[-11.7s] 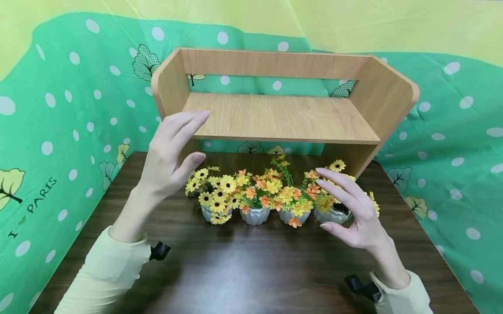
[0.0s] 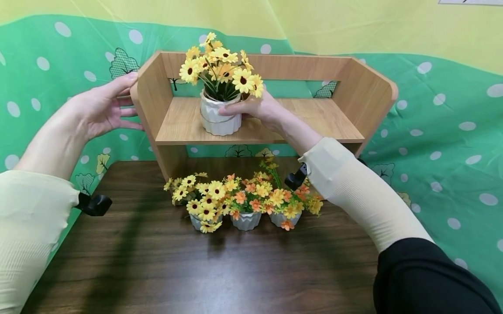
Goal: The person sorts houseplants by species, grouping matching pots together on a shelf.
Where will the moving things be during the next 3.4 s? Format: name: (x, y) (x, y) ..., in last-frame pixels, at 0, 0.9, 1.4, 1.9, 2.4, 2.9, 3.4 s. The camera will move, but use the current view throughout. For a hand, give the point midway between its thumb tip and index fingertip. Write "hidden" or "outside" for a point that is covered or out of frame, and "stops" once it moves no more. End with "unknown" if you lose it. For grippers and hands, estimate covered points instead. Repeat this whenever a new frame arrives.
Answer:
right hand: (227, 96) (238, 101) (253, 108) (268, 122) (266, 141) (254, 169) (244, 200)

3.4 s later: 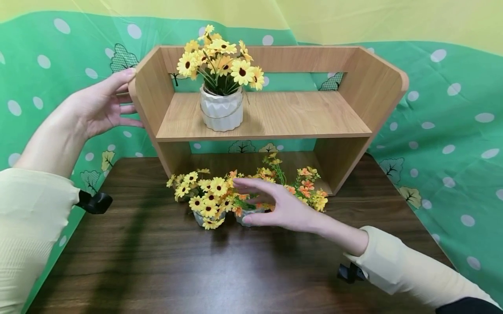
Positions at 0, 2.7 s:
right hand: (246, 197) (229, 224)

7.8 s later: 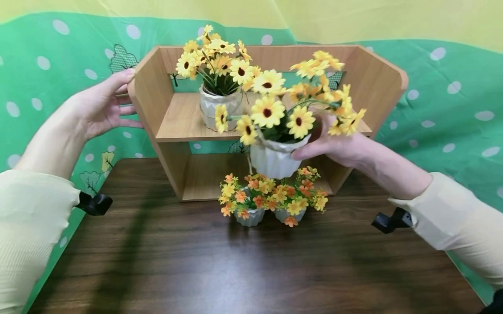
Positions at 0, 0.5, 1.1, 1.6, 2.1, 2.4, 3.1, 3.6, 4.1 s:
yellow daisies in white pot: (281, 131) (310, 93) (312, 87) (309, 88) stops
right hand: (303, 128) (328, 97) (335, 86) (330, 88) (325, 89) stops

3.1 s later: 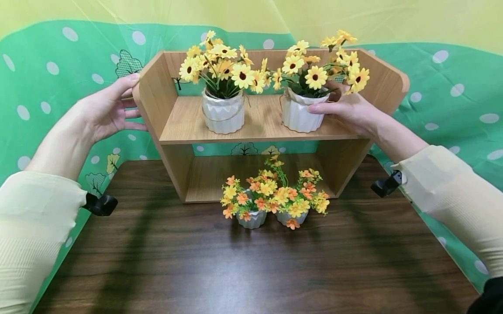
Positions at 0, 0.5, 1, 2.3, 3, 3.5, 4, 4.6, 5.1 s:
right hand: (326, 91) (325, 93) (323, 94) (363, 123) (333, 149) (289, 169) (264, 196) (259, 231) (265, 242)

